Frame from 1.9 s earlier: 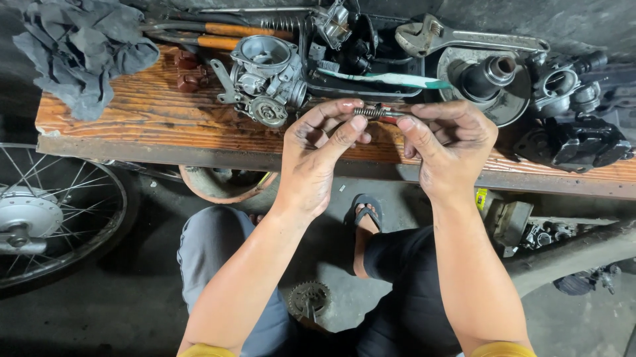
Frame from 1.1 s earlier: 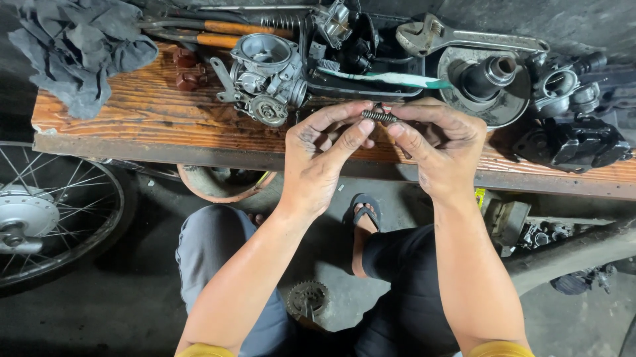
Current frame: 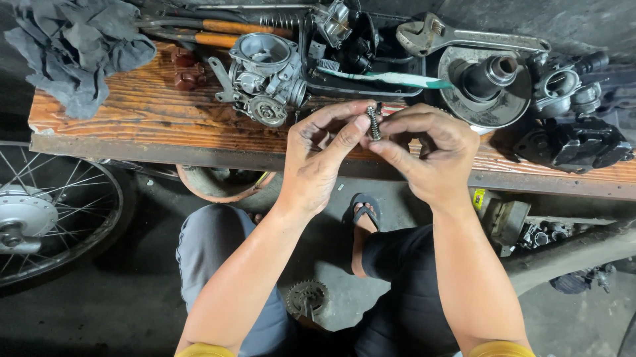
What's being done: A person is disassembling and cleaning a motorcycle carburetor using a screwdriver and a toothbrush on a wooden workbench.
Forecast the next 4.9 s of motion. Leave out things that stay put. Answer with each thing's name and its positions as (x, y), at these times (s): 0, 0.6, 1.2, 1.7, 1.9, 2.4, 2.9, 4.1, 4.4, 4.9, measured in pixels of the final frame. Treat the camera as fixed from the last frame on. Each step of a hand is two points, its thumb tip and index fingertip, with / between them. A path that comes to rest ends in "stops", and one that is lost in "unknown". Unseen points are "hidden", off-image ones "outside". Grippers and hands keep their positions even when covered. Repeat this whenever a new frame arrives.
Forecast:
small coil spring: (375, 124) (378, 133) (377, 134) (377, 129) (376, 127) (370, 113) (366, 128) (369, 134) (372, 133) (371, 139)
left hand: (367, 118)/(367, 101) (375, 126)/(376, 114) (370, 130)/(374, 118) (368, 129)/(367, 105) (369, 133)/(365, 109) (359, 121)/(367, 102) (371, 135)/(373, 117) (371, 143)/(363, 114) (367, 134)/(372, 116) (369, 141)/(370, 128)
right hand: (370, 141)/(384, 125) (366, 148)/(394, 122) (368, 148)/(392, 131) (374, 148)/(395, 131) (377, 144)/(397, 136) (405, 139)/(421, 129) (411, 134)/(425, 125) (385, 140)/(390, 136) (379, 146)/(391, 132) (371, 149)/(380, 124)

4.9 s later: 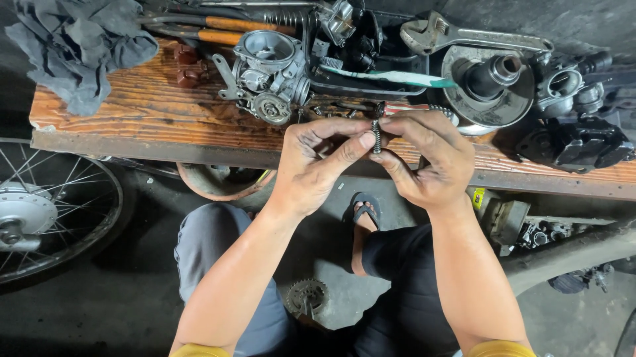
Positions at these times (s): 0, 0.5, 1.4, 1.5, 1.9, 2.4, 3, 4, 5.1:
silver carburetor body: (269, 76) (269, 76) (269, 76) (269, 76) (257, 77) (248, 73) (231, 89) (215, 71) (215, 71)
small coil spring: (377, 137) (374, 136) (372, 82) (365, 81) (324, 78) (313, 82) (297, 87) (313, 125) (305, 96)
left hand: (374, 139)/(375, 126) (373, 138)/(373, 128) (281, 105)/(184, 51) (289, 116)/(209, 40) (271, 123)/(219, 52) (279, 114)/(208, 29) (249, 125)/(214, 48) (310, 129)/(302, 116) (299, 100)/(300, 84)
right hand: (376, 147)/(386, 122) (373, 148)/(380, 122) (378, 92)/(377, 73) (372, 89)/(369, 70) (332, 85)/(328, 69) (322, 90)/(318, 74) (307, 96)/(309, 81) (326, 131)/(326, 118) (395, 124)/(401, 102)

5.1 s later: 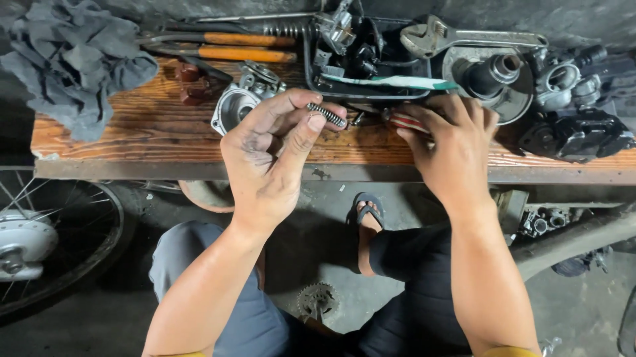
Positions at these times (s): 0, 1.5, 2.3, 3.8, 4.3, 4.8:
silver carburetor body: (246, 97) (246, 97) (246, 97) (239, 99) (253, 105) (254, 108)
screwdriver with American flag handle: (407, 121) (365, 165) (349, 172) (346, 156) (343, 158) (338, 161)
small coil spring: (326, 114) (283, 111) (269, 117) (286, 98) (280, 102) (279, 104)
left hand: (321, 120)/(319, 102) (276, 120)/(276, 97) (275, 133)/(266, 98) (273, 129)/(214, 50) (292, 139)/(221, 57) (293, 140)/(223, 59)
right hand: (403, 129)/(408, 107) (375, 169)/(370, 148) (349, 179)/(360, 153) (355, 162)/(353, 149) (353, 165)/(353, 152) (350, 167)/(347, 152)

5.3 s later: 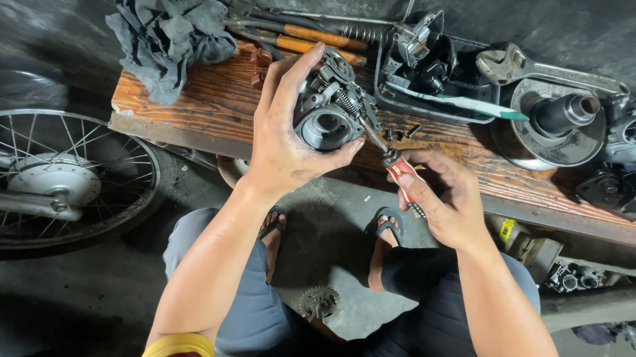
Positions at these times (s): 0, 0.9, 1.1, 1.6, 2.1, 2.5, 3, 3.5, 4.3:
silver carburetor body: (332, 101) (330, 107) (330, 108) (329, 108) (329, 107) (330, 108) (331, 109) (332, 113) (334, 115)
small coil spring: (348, 103) (344, 113) (343, 114) (342, 115) (344, 119) (346, 119) (340, 111) (345, 114) (346, 116)
left hand: (360, 139)/(319, 52) (331, 103)/(329, 62) (330, 104)/(329, 66) (329, 106)/(325, 64) (336, 109)/(325, 67) (336, 108)/(327, 71) (353, 126)/(331, 68) (361, 148)/(336, 71) (367, 147)/(339, 76)
right hand: (402, 178)/(398, 165) (399, 181)/(396, 169) (396, 181)/(395, 167) (395, 184)/(403, 165) (395, 185)/(403, 165) (397, 186)/(403, 167) (387, 193)/(405, 171) (395, 188)/(401, 167) (393, 188)/(412, 175)

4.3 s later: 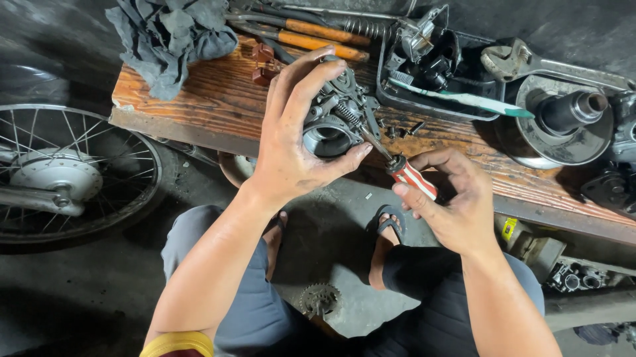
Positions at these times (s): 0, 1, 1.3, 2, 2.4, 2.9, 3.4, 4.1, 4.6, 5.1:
silver carburetor body: (336, 111) (335, 112) (336, 113) (336, 113) (336, 111) (336, 112) (336, 113) (336, 113) (332, 110) (326, 99)
screwdriver with American flag handle: (410, 177) (409, 177) (411, 177) (406, 182) (406, 182) (406, 183) (406, 182) (405, 181) (411, 171) (414, 156)
small coil spring: (348, 113) (348, 114) (348, 116) (348, 116) (346, 112) (347, 114) (347, 113) (348, 114) (343, 112) (329, 117)
left hand: (369, 144)/(341, 71) (370, 144)/(340, 70) (371, 145)/(342, 73) (369, 145)/(342, 71) (368, 144)/(340, 71) (367, 144)/(342, 72) (368, 143)/(341, 72) (370, 144)/(341, 72) (364, 142)/(327, 73) (362, 136)/(312, 91)
right hand: (395, 186)/(414, 173) (398, 185)/(409, 170) (403, 184)/(408, 173) (406, 184)/(403, 182) (405, 184)/(403, 183) (404, 185)/(402, 184) (402, 185)/(406, 180) (405, 181)/(401, 182) (403, 179)/(409, 162) (420, 170)/(427, 148)

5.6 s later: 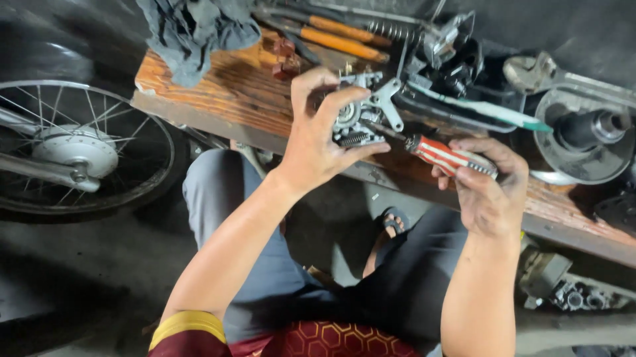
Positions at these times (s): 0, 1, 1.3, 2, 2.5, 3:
screwdriver with American flag handle: (437, 154) (463, 148) (460, 143) (464, 152) (467, 181) (464, 169)
small coil spring: (353, 140) (353, 142) (351, 142) (356, 147) (373, 147) (367, 137)
left hand: (388, 148)/(362, 96) (342, 151)/(336, 147) (341, 159)/(333, 148) (342, 159)/(338, 146) (365, 154)/(346, 155) (358, 141)/(330, 158)
right hand: (460, 172)/(457, 149) (506, 148)/(511, 135) (502, 143)/(508, 130) (506, 156)/(514, 140) (508, 195)/(516, 177) (506, 181)/(521, 166)

